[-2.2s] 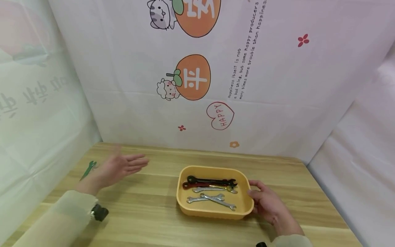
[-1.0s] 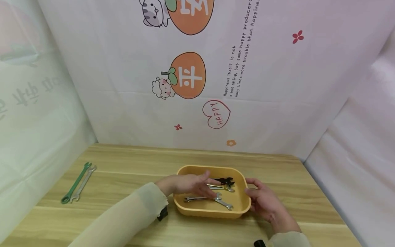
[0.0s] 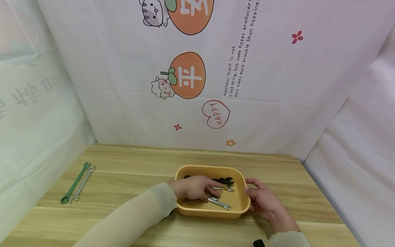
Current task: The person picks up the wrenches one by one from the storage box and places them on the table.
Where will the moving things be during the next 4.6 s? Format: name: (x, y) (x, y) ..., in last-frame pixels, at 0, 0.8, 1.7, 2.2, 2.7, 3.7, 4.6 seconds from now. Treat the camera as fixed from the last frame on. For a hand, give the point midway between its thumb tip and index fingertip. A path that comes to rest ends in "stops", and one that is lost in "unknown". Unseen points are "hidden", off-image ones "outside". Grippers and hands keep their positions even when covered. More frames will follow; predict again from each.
small silver combination wrench: (214, 201) (214, 192) (204, 178) (195, 170) (171, 169) (112, 183) (106, 185)
left hand: (219, 194) (219, 186) (212, 172) (200, 162) (175, 161) (116, 174) (108, 179)

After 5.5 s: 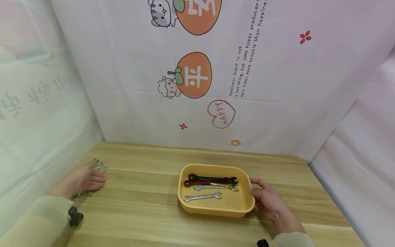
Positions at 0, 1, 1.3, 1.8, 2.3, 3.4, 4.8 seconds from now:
small silver open-end wrench: (204, 197) (204, 197) (204, 197) (204, 197) (204, 197) (209, 197) (210, 182)
left hand: (102, 168) (134, 156) (168, 165) (206, 175) (213, 180) (218, 195) (218, 180)

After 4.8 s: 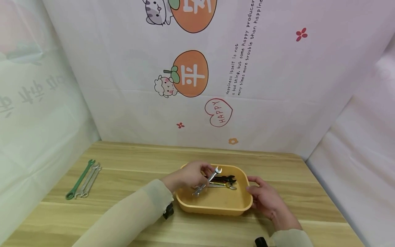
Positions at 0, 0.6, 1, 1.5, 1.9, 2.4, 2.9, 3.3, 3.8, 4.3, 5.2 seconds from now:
small silver open-end wrench: (207, 181) (197, 169) (182, 164) (157, 171) (142, 179) (139, 181) (139, 182) (131, 182) (108, 184) (98, 183) (100, 181)
left hand: (216, 179) (204, 163) (188, 157) (162, 162) (148, 172) (144, 175) (143, 170) (135, 173) (111, 175) (101, 173) (155, 153)

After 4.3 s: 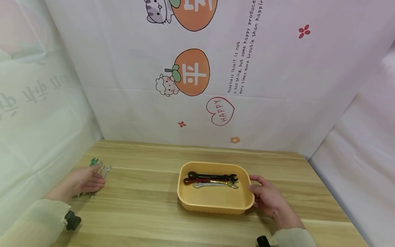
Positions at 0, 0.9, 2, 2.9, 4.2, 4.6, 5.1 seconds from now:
large silver open-end wrench: (215, 185) (215, 185) (215, 185) (213, 192) (216, 197) stops
left hand: (104, 172) (156, 152) (216, 172) (217, 181) (223, 197) (220, 198) (218, 196)

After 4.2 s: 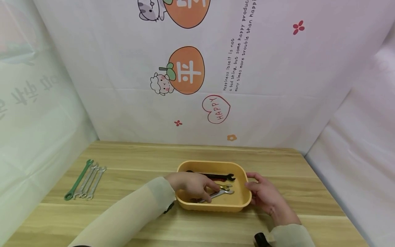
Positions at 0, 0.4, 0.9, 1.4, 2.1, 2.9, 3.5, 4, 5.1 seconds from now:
large silver open-end wrench: (214, 196) (213, 196) (213, 195) (213, 194) (210, 194) (209, 195) (208, 191) (205, 187) (189, 161)
left hand: (220, 195) (218, 196) (216, 195) (218, 194) (215, 191) (215, 194) (214, 190) (212, 186) (193, 155)

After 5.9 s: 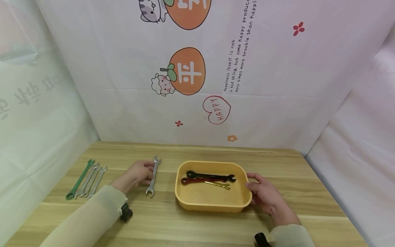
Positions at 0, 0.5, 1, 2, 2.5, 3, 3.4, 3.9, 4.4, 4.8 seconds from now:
large silver open-end wrench: (154, 176) (151, 177) (150, 178) (123, 183) (106, 184) (103, 185) stops
left hand: (158, 171) (155, 172) (155, 168) (129, 175) (114, 176) (112, 174) (145, 157) (193, 161) (212, 168) (215, 171)

